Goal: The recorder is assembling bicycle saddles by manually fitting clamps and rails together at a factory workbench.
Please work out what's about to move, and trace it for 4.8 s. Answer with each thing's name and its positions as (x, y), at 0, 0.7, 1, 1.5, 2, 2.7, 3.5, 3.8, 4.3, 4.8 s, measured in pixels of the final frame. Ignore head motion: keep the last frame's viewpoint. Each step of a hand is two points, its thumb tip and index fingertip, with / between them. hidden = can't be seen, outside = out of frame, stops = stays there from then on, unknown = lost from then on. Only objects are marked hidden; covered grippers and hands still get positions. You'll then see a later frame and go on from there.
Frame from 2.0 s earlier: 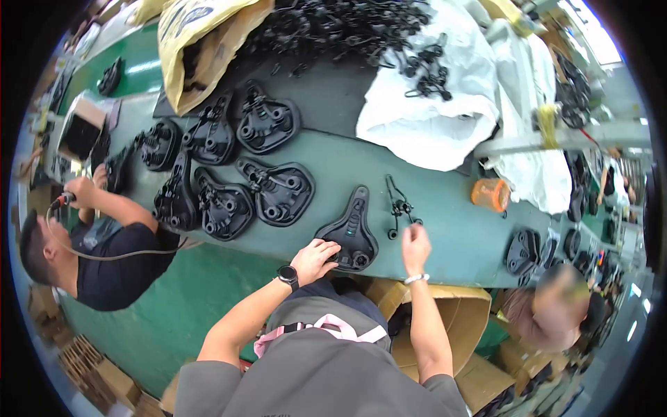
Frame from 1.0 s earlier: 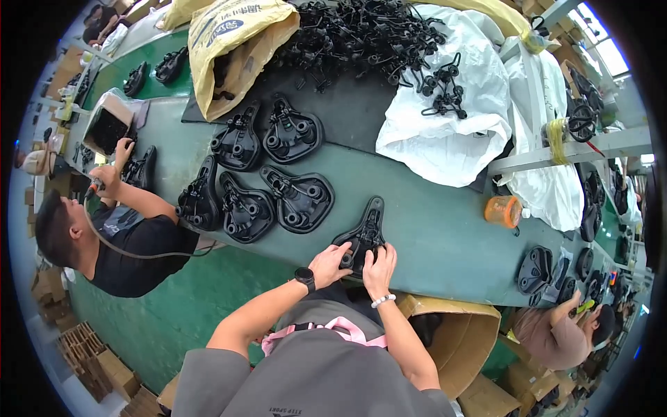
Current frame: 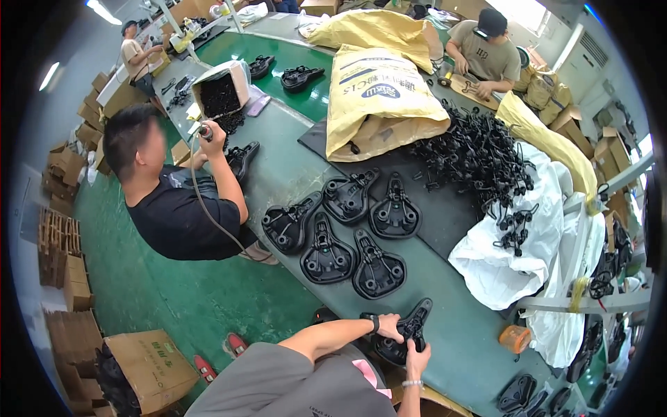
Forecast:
black bicycle saddle: (401, 336) (288, 172) (293, 166) (293, 166) (293, 166) (293, 166) hidden hidden hidden hidden
black saddle rail with clamp: (409, 330) (282, 169) (288, 163) (288, 163) (288, 163) (288, 163) hidden hidden hidden hidden
black saddle with fitted rail: (327, 255) (327, 255) (327, 255) (327, 255) (332, 259) (316, 242) stops
black saddle with fitted rail: (377, 270) (377, 270) (377, 270) (377, 270) (381, 273) (365, 264) stops
black bicycle saddle: hidden hidden hidden hidden hidden hidden (397, 378) (397, 378) (383, 365) (380, 358)
black bicycle saddle: hidden hidden hidden hidden hidden hidden (362, 411) (359, 401) (365, 399) (364, 389)
left hand: (401, 342)/(397, 318) (287, 169)/(282, 183) (315, 194)/(301, 179) (314, 206)/(310, 194) (312, 271)/(308, 271) (342, 322)/(335, 320) (364, 406)/(375, 402) (393, 384)/(407, 377) (390, 362)/(387, 353) (384, 357)/(380, 344)
right hand: (409, 340)/(428, 343) (375, 341)/(383, 339) (378, 332)/(386, 329) (382, 316)/(394, 311) (383, 299)/(399, 294) (398, 364)/(397, 363) (353, 405)/(356, 407) (357, 396)/(361, 403) (370, 404)/(367, 398) (376, 390)/(371, 384)

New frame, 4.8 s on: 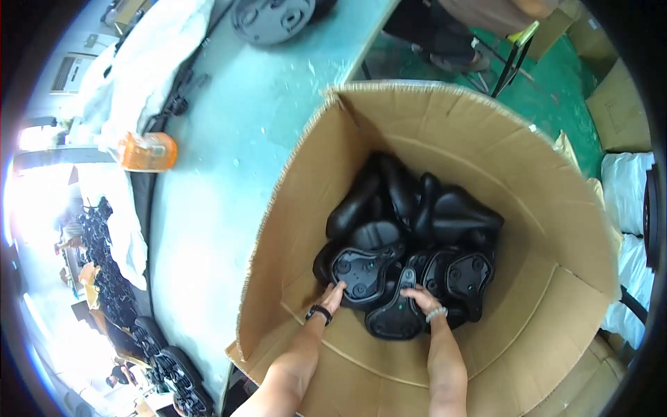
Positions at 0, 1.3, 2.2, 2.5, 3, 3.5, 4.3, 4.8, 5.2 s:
black bicycle saddle: (363, 273) (172, 306) (183, 327) (201, 332) (219, 338) (203, 353) (173, 354) (172, 346) (141, 334)
black bicycle saddle: hidden (228, 323) (219, 305) (219, 305) (213, 302) (198, 316) (174, 314) stops
black bicycle saddle: (398, 311) (235, 354) (235, 255) (237, 255) (232, 249) (232, 249) (165, 255) (98, 258) (98, 258)
left hand: (344, 282)/(337, 280) (184, 326)/(192, 316) (196, 346)/(206, 335) (218, 345)/(231, 342) (243, 351)/(247, 344) (238, 360)/(250, 371) (187, 336)/(180, 339) (194, 335)/(186, 332) (128, 229)/(118, 233)
right hand: (402, 291)/(403, 286) (211, 338)/(233, 314) (240, 251)/(255, 232) (241, 248)/(253, 227) (217, 306)/(215, 292) (193, 293)/(191, 279) (214, 267)/(210, 243) (152, 233)/(158, 215) (144, 179)/(153, 178)

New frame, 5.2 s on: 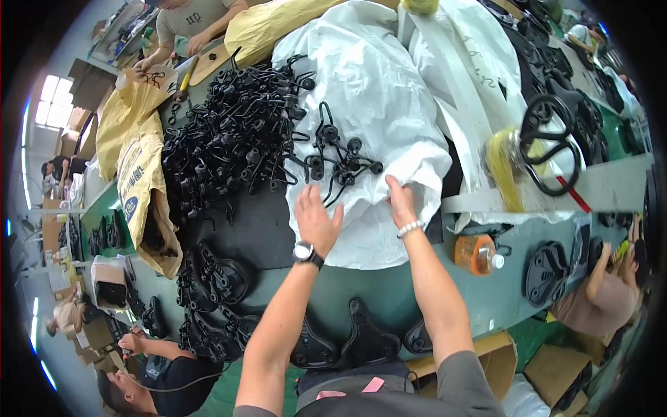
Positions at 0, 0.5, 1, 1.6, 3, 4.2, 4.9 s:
bunch of black saddle rails: (339, 157) (337, 163) (223, 232) (241, 232) stops
white woven sack: (370, 167) (366, 159) (366, 159) (354, 156) (355, 190) stops
handful of black rubber springs: hidden hidden hidden hidden (359, 306) (360, 354) hidden
handful of black rubber springs: hidden hidden hidden hidden (394, 304) (419, 350) hidden
left hand: (340, 206)/(315, 185) (338, 147)/(319, 136) (202, 239)/(203, 245) (347, 193)/(335, 172) (357, 306)/(363, 289) (362, 341)/(362, 342) (367, 358)/(363, 355)
right hand: (388, 175)/(388, 177) (340, 180)/(356, 160) (241, 253)/(238, 234) (371, 185)/(355, 160) (406, 291)/(387, 284) (428, 343)/(417, 340) (383, 346)/(383, 336)

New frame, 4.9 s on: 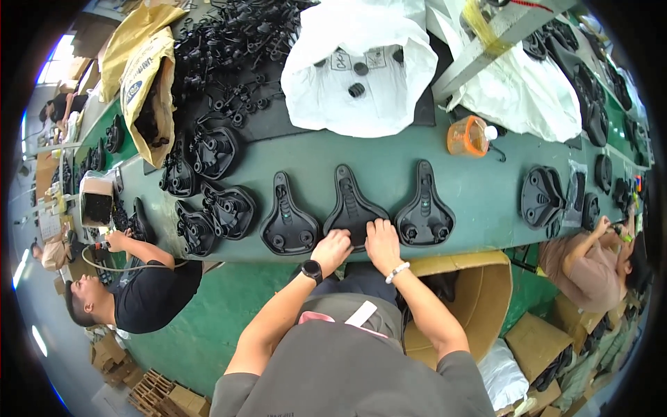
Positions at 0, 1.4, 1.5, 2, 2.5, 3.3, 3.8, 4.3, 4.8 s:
black bicycle saddle: (288, 221) (288, 221) (288, 221) (292, 221) (277, 220) (261, 218) (261, 218) (261, 218) (271, 222)
black saddle rail with clamp: hidden hidden hidden (281, 86) (281, 86) (269, 100) (292, 131) (261, 169) (305, 221)
black plastic double-ring bracket: hidden hidden hidden hidden (160, 142) (160, 142) (159, 141) (172, 150) (278, 258)
left hand: (351, 250)/(347, 244) (289, 239)/(288, 236) (288, 239)/(285, 235) (292, 246)/(289, 239) (270, 239)/(266, 227) (220, 107)/(224, 115) (165, 135)/(164, 148) (187, 158)/(188, 168) (278, 265)/(272, 243)
right hand: (370, 238)/(371, 225) (302, 264)/(290, 247) (305, 261)/(293, 244) (313, 244)/(309, 236) (289, 180)/(292, 176) (258, 95)/(261, 118) (280, 133)/(282, 155) (242, 209)/(250, 205) (298, 251)/(304, 252)

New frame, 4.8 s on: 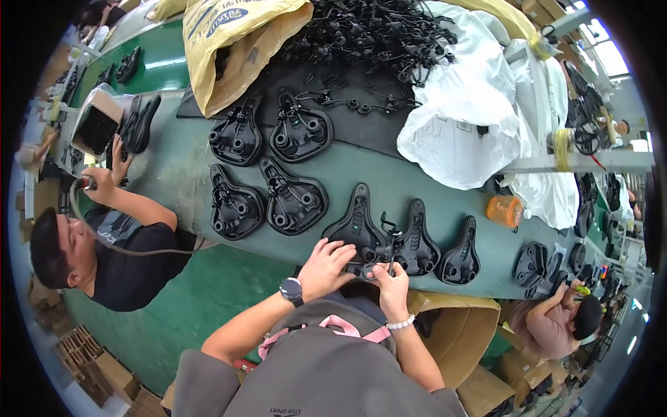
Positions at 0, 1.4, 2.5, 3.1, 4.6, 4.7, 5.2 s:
black bicycle saddle: (354, 230) (358, 226) (207, 130) (196, 144) stops
black bicycle saddle: (416, 245) (416, 245) (411, 249) (365, 240) (371, 245) stops
black saddle rail with clamp: (391, 240) (359, 222) (199, 129) (190, 145) stops
black saddle rail with clamp: (388, 104) (388, 104) (388, 104) (388, 104) (388, 104) (389, 104) (390, 146)
left hand: (349, 274)/(355, 252) (356, 255)/(341, 221) (200, 135)/(196, 143) (286, 182)/(280, 168) (373, 141)/(369, 121) (373, 118)/(372, 104) (377, 143)/(376, 156)
right hand: (376, 266)/(379, 267) (364, 243)/(380, 221) (411, 228)/(425, 231) (371, 216)/(386, 227) (394, 223)/(398, 218) (384, 226)/(388, 220) (393, 171)/(402, 169)

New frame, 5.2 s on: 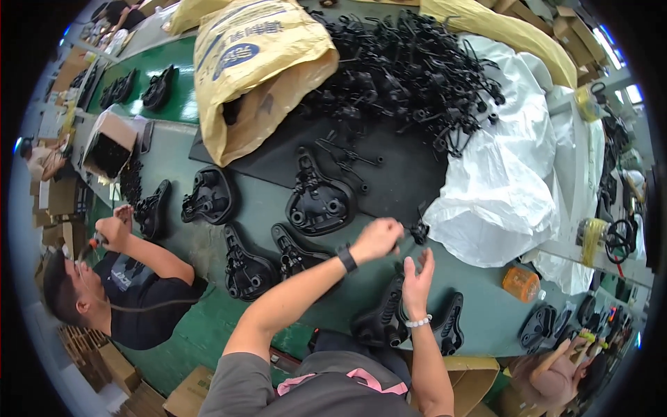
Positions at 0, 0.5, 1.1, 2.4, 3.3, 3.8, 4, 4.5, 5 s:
black bicycle saddle: (381, 319) (381, 319) (381, 319) (385, 313) (388, 316) (225, 184) (222, 197) (216, 196) (216, 196)
black bicycle saddle: (449, 326) (449, 326) (449, 326) (449, 326) (440, 336) (406, 329) (396, 323) stops
black saddle rail with clamp: (416, 234) (392, 243) (398, 271) (390, 310) (388, 313) (215, 188) (212, 202) stops
black plastic double-ring bracket: hidden hidden (240, 112) (379, 331) hidden hidden hidden hidden hidden
black saddle rail with clamp: (347, 161) (347, 161) (347, 161) (347, 161) (347, 161) (347, 161) (347, 161) (354, 162) (423, 238)
black plastic double-ring bracket: hidden hidden hidden hidden hidden hidden hidden (249, 157) (351, 277)
left hand: (402, 226)/(400, 236) (373, 241)/(367, 230) (250, 112)/(240, 117) (373, 341)/(374, 315) (379, 329)/(367, 295) (218, 186)/(224, 193) (211, 201)/(208, 215) (250, 162)/(249, 170) (338, 298)/(328, 282)
right hand: (415, 258)/(424, 254) (394, 262)/(395, 277) (394, 290)/(396, 302) (388, 321)/(407, 302) (448, 310)/(470, 306) (413, 306)/(432, 306) (403, 258)/(417, 249) (367, 184)/(371, 183) (435, 257)/(445, 249)

